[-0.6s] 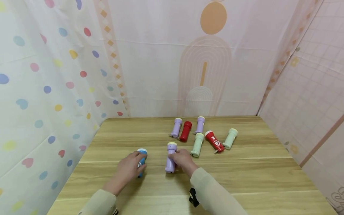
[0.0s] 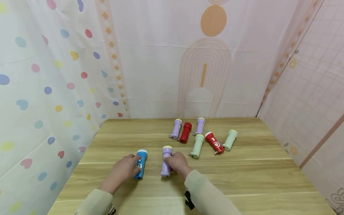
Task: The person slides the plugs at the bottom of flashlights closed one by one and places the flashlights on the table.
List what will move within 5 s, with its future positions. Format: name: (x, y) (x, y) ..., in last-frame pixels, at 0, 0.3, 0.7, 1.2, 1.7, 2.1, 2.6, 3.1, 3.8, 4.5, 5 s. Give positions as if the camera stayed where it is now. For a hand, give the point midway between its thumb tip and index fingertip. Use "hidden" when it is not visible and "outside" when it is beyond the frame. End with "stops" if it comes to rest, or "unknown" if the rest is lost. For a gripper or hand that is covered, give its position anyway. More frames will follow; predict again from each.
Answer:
purple flashlight with yellow rim: (167, 161) (162, 164) (157, 166) (156, 165) (151, 165) stops
right hand: (158, 160) (154, 161) (151, 164) (148, 163) (145, 163) (145, 164) (151, 161) (161, 151) (187, 138) (215, 135) (225, 140)

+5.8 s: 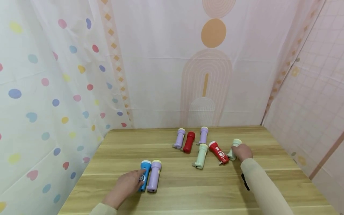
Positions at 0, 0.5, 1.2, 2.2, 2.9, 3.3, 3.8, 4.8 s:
pale green flashlight: (234, 149) (235, 150) (237, 152) (237, 152) (244, 156) (244, 156) (240, 153) (231, 152)
left hand: (137, 175) (137, 176) (137, 175) (137, 175) (137, 175) (136, 175) (138, 171) (144, 170)
right hand: (226, 151) (226, 150) (229, 152) (229, 153) (235, 156) (235, 157) (232, 155) (223, 153)

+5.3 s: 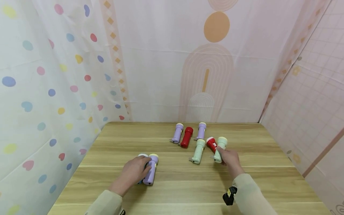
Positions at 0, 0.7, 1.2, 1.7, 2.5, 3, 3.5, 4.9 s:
pale green flashlight: (220, 149) (211, 151) (204, 155) (199, 157) (192, 156) (190, 157) (189, 157) (187, 158)
left hand: (143, 163) (150, 160) (156, 160) (161, 162) (176, 165) stops
right hand: (210, 150) (203, 151) (195, 155) (190, 156) (184, 156) (181, 156) stops

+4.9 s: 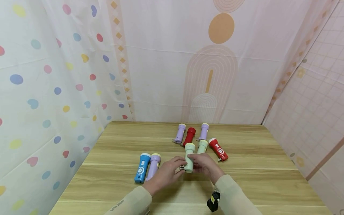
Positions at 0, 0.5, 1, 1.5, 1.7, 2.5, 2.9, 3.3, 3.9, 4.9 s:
left hand: (179, 167) (178, 166) (177, 166) (178, 166) (177, 166) (176, 166) (176, 166) (176, 165) (176, 166) (171, 165)

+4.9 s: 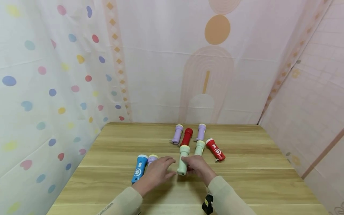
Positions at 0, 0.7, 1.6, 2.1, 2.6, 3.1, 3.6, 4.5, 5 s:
pale green flashlight: (183, 160) (181, 163) (173, 167) (167, 171) (163, 171) stops
left hand: (168, 166) (156, 163) (143, 168) stops
right hand: (175, 159) (173, 162) (166, 167) (159, 170) (157, 170) (156, 168) (165, 165) (185, 150) (203, 144)

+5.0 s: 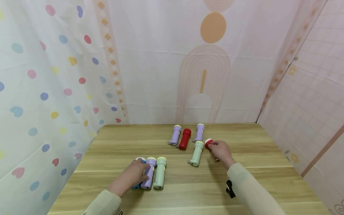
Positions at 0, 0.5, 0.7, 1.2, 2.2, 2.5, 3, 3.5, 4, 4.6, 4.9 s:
red flashlight with white print: (210, 145) (210, 145) (210, 145) (213, 150) (214, 152) (214, 152) (213, 152) (214, 153) (215, 153) (215, 145) (214, 146)
right hand: (202, 144) (213, 142) (211, 143) (207, 147) (206, 153) (206, 154) (206, 154) (206, 154) (207, 154) (206, 144) (204, 145)

